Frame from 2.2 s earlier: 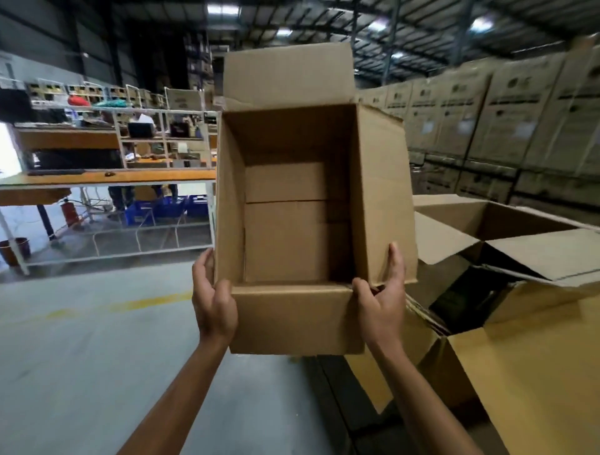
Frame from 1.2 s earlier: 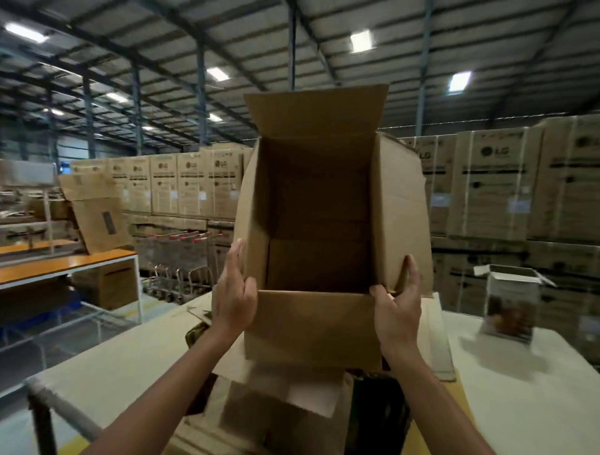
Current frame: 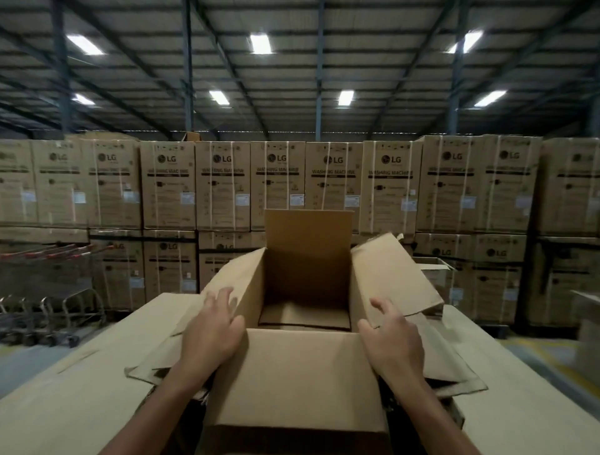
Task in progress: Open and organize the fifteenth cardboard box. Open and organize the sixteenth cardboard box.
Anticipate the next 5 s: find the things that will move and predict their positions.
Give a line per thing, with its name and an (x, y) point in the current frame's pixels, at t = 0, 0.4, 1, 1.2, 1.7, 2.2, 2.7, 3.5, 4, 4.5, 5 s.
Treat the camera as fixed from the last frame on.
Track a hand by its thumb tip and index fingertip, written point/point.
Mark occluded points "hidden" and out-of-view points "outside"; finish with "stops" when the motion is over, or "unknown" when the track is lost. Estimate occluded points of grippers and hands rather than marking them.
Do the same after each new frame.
medium brown cardboard box: (306, 314) (300, 339) (291, 329) (295, 340) (306, 343) (306, 343) hidden hidden hidden hidden hidden
left hand: (236, 311)/(231, 284) (253, 335)/(256, 340) (264, 299)/(276, 313) (281, 350)/(276, 346) (287, 335)/(284, 307) (522, 403)/(486, 323) unknown
right hand: (363, 316)/(372, 293) (358, 336)/(354, 337) (348, 301)/(335, 313) (325, 351)/(334, 354) (331, 348)/(339, 328) (596, 450)/(593, 361) unknown

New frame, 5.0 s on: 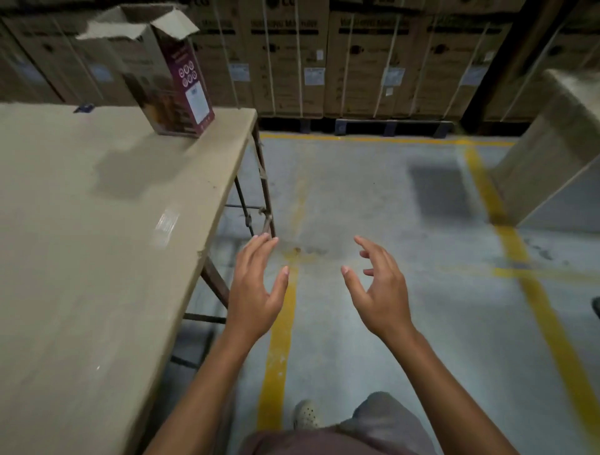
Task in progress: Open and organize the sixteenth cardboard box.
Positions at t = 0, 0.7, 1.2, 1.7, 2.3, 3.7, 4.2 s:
small maroon printed carton: (161, 73) (161, 73) (161, 73) (161, 73) (152, 65) outside outside
left hand: (284, 263)/(276, 237) (261, 98)/(244, 84) (174, 13)/outside outside (112, 18)/(117, 37) (388, 453)/outside outside
right hand: (347, 265)/(354, 238) (311, 85)/(306, 71) (227, 5)/outside outside (138, 11)/(135, 16) (272, 437)/outside outside

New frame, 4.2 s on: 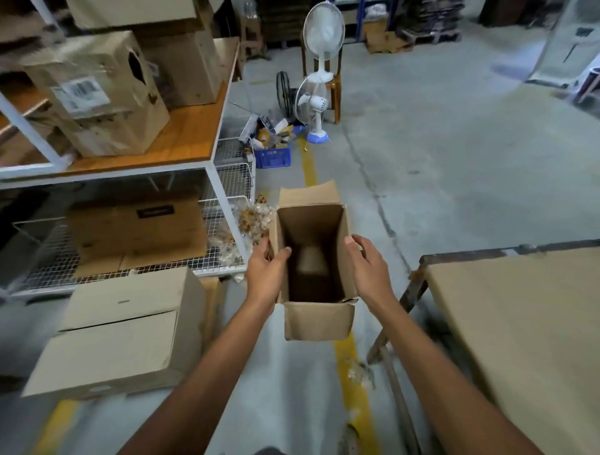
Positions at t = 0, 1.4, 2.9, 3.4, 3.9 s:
small maroon printed carton: (313, 258) (455, 150) outside outside outside
left hand: (293, 246)/(274, 239) (453, 109)/(451, 114) outside outside outside
right hand: (349, 237)/(349, 234) (485, 129)/(479, 135) outside outside outside

